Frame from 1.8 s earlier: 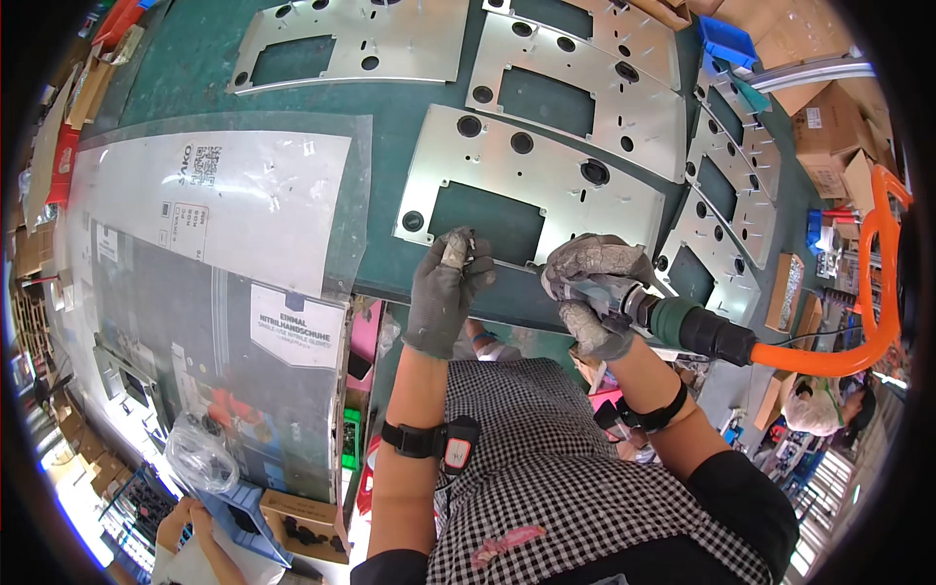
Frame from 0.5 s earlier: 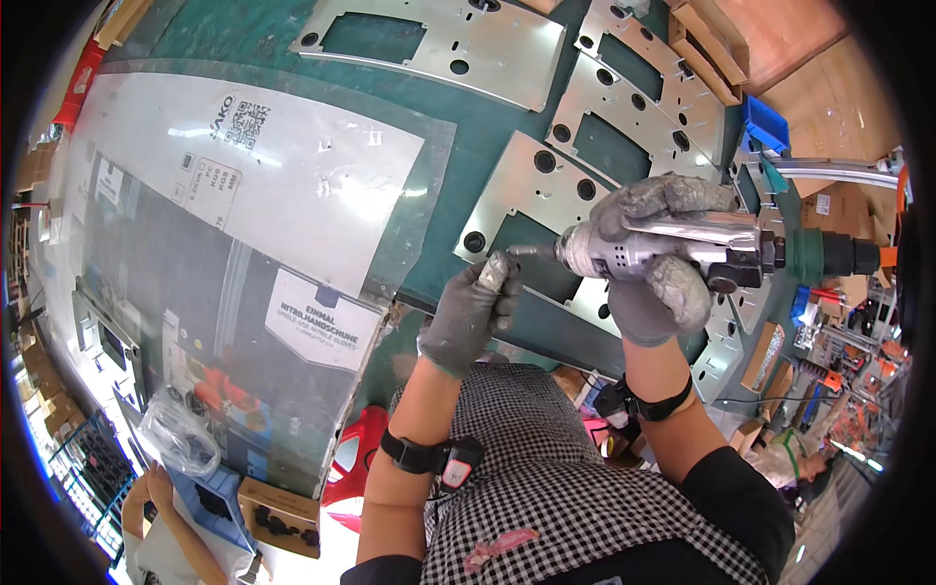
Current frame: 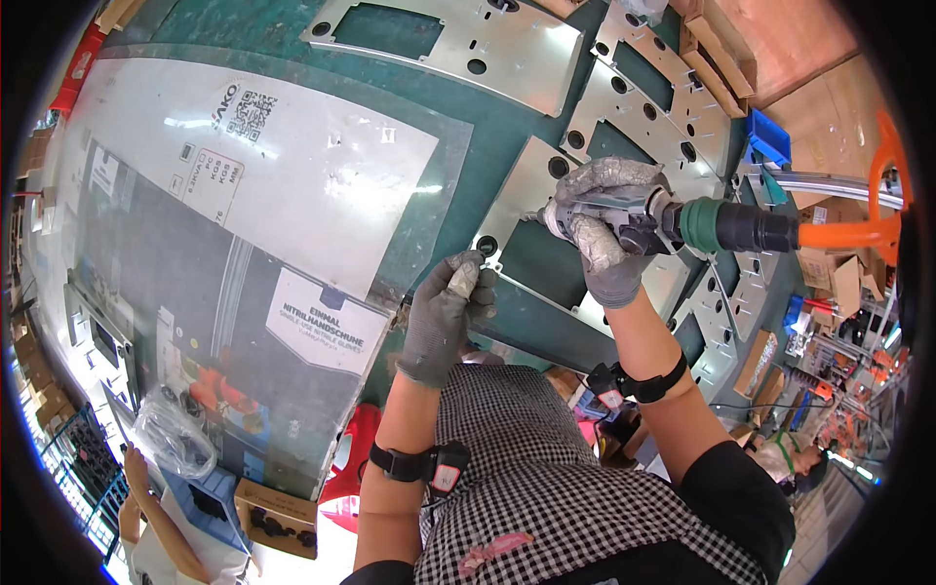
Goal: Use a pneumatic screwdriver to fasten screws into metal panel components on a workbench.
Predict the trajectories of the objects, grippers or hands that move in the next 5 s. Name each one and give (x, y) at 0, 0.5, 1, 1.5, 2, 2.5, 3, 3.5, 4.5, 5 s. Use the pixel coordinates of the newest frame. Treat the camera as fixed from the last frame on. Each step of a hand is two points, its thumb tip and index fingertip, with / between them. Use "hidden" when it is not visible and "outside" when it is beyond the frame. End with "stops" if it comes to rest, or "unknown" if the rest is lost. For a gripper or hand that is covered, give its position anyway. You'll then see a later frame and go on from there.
pneumatic screwdriver: (643, 221) (681, 260) (688, 285) (647, 278) (667, 288) (656, 278) (596, 276) (757, 349) hidden outside
left hand: (475, 268)/(486, 256) (490, 273)/(497, 270) (486, 285)/(500, 275) (480, 287)/(502, 305) (487, 286)/(499, 281) (475, 280)/(487, 283) (510, 291)/(517, 288) (479, 306)/(495, 296) (407, 46)/(429, 56) (382, 27)/(410, 53)
right hand: (654, 211)/(591, 173) (661, 269)/(650, 209) (647, 305)/(641, 232) (620, 310)/(596, 240) (652, 313)/(626, 236) (658, 292)/(610, 232) (504, 300)/(499, 261) (725, 362)/(737, 318) outside outside

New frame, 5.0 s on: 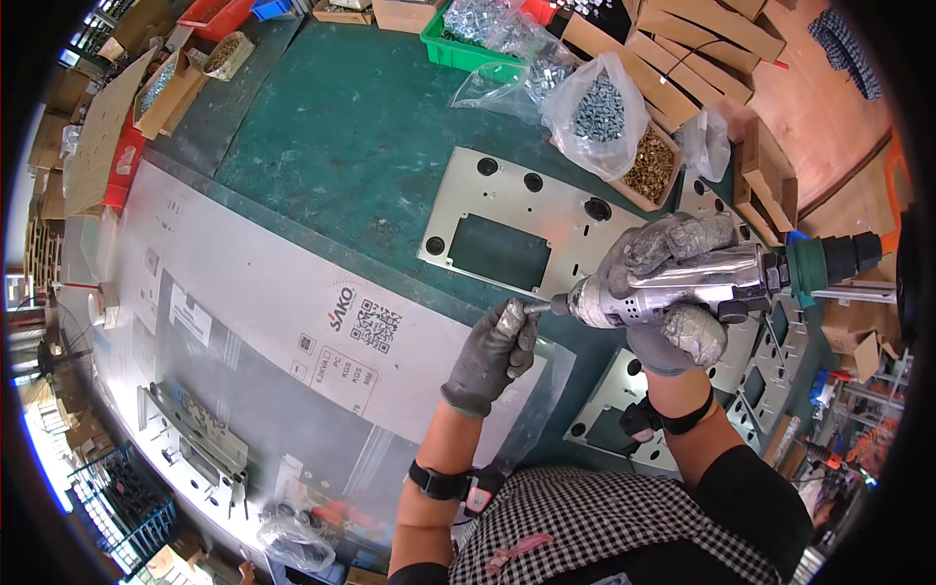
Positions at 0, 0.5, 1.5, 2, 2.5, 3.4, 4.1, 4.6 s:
pneumatic screwdriver: (699, 284) (642, 223) (631, 224) (656, 255) (633, 284) (642, 267) (578, 234) (540, 153)
left hand: (510, 303)/(532, 320) (494, 271)/(501, 260) (504, 262)/(514, 258) (505, 275)/(523, 285) (477, 302)/(486, 283) (471, 276)/(484, 267) (451, 279)/(469, 278) (441, 286)/(451, 271)
right hand: (703, 312)/(653, 226) (642, 231)/(611, 199) (605, 234)/(594, 204) (669, 310)/(616, 218) (633, 291)/(597, 258) (657, 272)/(620, 222) (613, 257)/(536, 195) (571, 153)/(502, 126)

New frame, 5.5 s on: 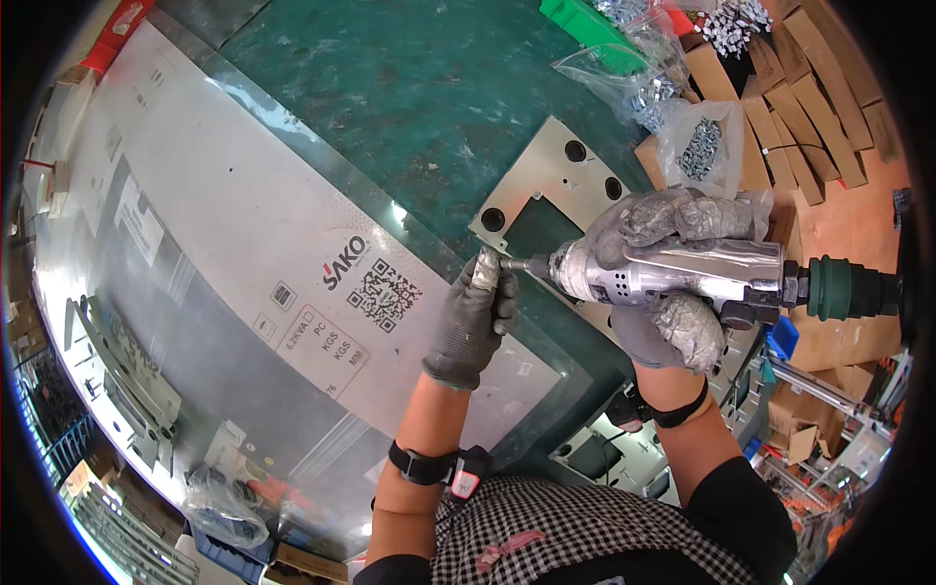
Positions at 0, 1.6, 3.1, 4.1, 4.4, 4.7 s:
pneumatic screwdriver: (695, 275) (866, 408) hidden hidden hidden hidden
metal panel with cutouts: (611, 446) (611, 446) (584, 461) (639, 407) hidden hidden
metal panel with cutouts: (578, 219) (578, 219) (601, 396) (675, 384) (672, 367) (655, 385)
metal panel with cutouts: (711, 386) (711, 386) (711, 386) (711, 386) (702, 332) (691, 343)
left hand: (484, 254)/(508, 268) (684, 156)/(687, 150) (579, 384)/(566, 369) (665, 367)/(638, 346) (653, 338)/(623, 309) (624, 363)/(594, 341)
right hand: (710, 287)/(670, 236) (862, 401)/(872, 368) (669, 472)/(664, 459) (702, 433)/(706, 420) (703, 405)/(705, 396) (685, 418)/(685, 409)

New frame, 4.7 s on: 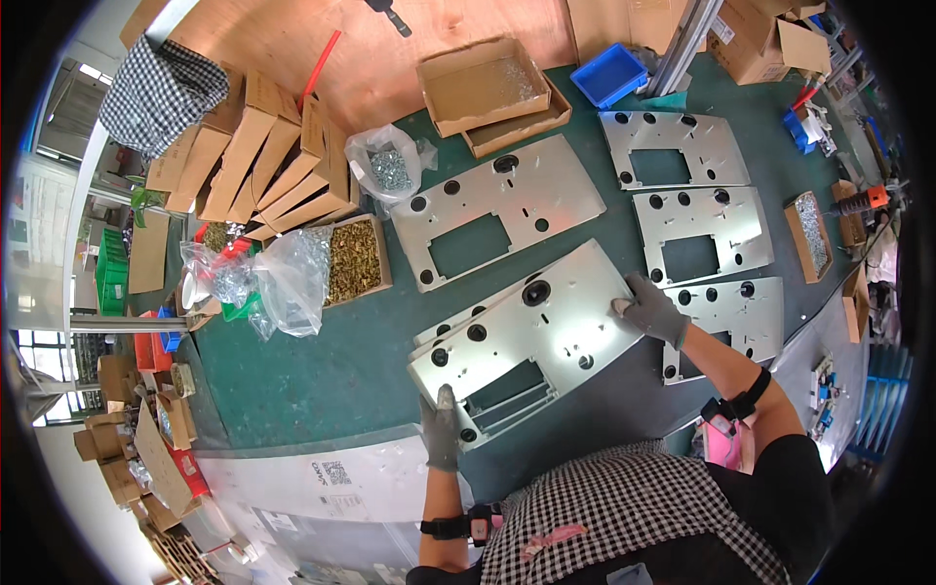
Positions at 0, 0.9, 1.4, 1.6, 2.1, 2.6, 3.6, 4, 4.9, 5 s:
metal panel with cutouts: (529, 339) (549, 388) hidden hidden hidden hidden hidden hidden hidden hidden
metal panel with cutouts: (500, 214) (509, 303) (530, 361) (522, 357) (522, 357) (522, 357) (522, 357) (522, 357) hidden hidden
metal panel with cutouts: (727, 325) (727, 325) (727, 325) (700, 322) (718, 275) (693, 242) (700, 207) (682, 286) (509, 360) (517, 366)
metal panel with cutouts: (705, 234) (705, 234) (705, 234) (705, 234) (705, 234) (702, 291) (693, 259) hidden hidden hidden
metal panel with cutouts: (676, 151) (676, 151) (676, 151) (676, 151) (676, 151) (676, 151) (691, 269) hidden hidden hidden
left hand: (444, 388)/(437, 386) (413, 382)/(409, 369) (479, 426)/(457, 399) (652, 376)/(640, 352) (682, 276)/(664, 266) (640, 234)/(618, 229) (673, 198)/(661, 205) (584, 325)/(582, 315) (385, 397)/(404, 381) (396, 392)/(415, 378)
right hand: (617, 302)/(623, 283) (629, 277)/(627, 268) (735, 309)/(744, 287) (768, 310)/(781, 298) (779, 269)/(779, 265) (757, 236)/(758, 220) (749, 199)/(743, 186) (764, 257)/(729, 236) (610, 299)/(591, 295) (627, 315)/(605, 306)

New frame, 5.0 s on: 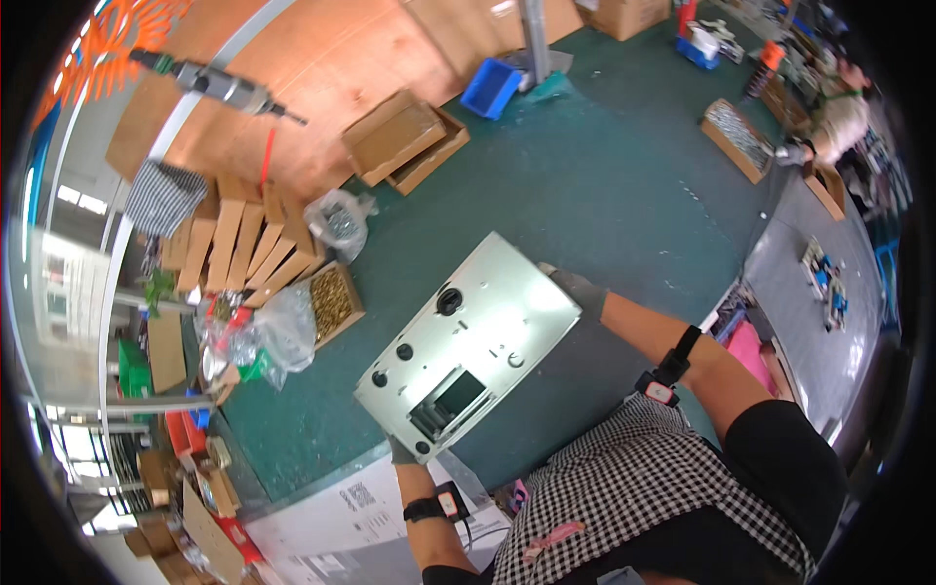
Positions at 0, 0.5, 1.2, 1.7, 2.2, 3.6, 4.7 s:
metal panel with cutouts: (468, 347) (629, 370) (843, 371) (862, 368) (862, 381) stops
aluminum heat sink block: hidden (829, 432) (829, 432) (829, 432) (828, 453) outside outside
left hand: (391, 408)/(407, 395) (445, 378)/(470, 374) (808, 334)/(806, 340) (812, 357)/(806, 350) (806, 397)/(797, 401) (707, 546)/(702, 541) outside
right hand: (546, 273)/(523, 272) (714, 361)/(699, 352) (854, 401)/(852, 392) (867, 390)/(863, 389) (806, 451)/(802, 445) outside outside

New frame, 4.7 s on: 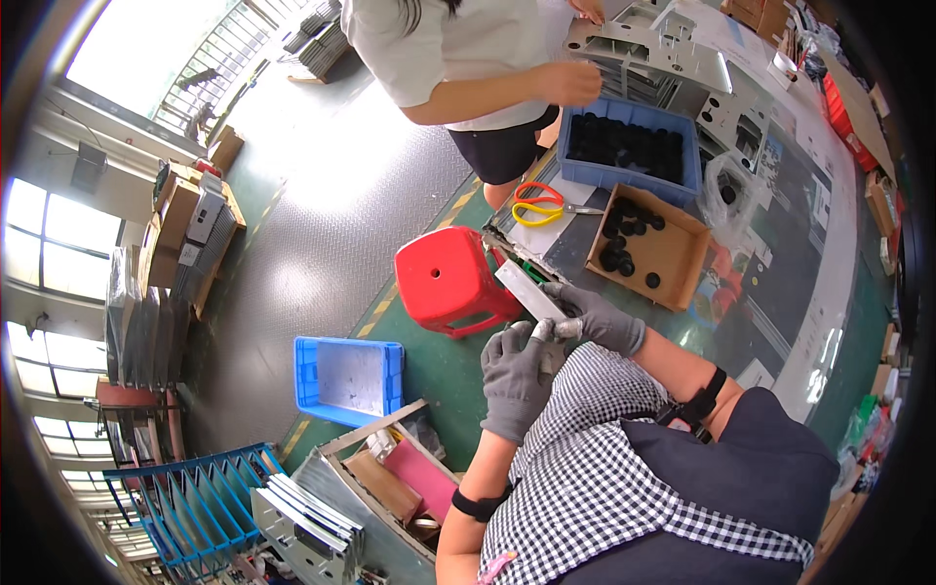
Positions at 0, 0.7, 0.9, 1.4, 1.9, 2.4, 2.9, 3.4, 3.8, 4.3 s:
aluminum heat sink block: (531, 297) (529, 267) outside stops
left hand: (543, 360)/(546, 322) (476, 460)/(459, 449) (477, 458)/(467, 451) (493, 442)/(479, 432) (528, 461)/(515, 454) (505, 461)/(500, 456) (488, 451)/(486, 446) (487, 441)/(486, 437) (492, 443)/(492, 440) (493, 443)/(495, 441)
right hand: (558, 330)/(538, 290) (553, 282)/(544, 255) (554, 254)/(543, 241) (571, 301)/(564, 293) (538, 335)/(531, 327) (512, 417)/(494, 397) (574, 346)/(567, 335) (567, 340)/(560, 329) (568, 340)/(561, 327) (578, 335)/(571, 322)

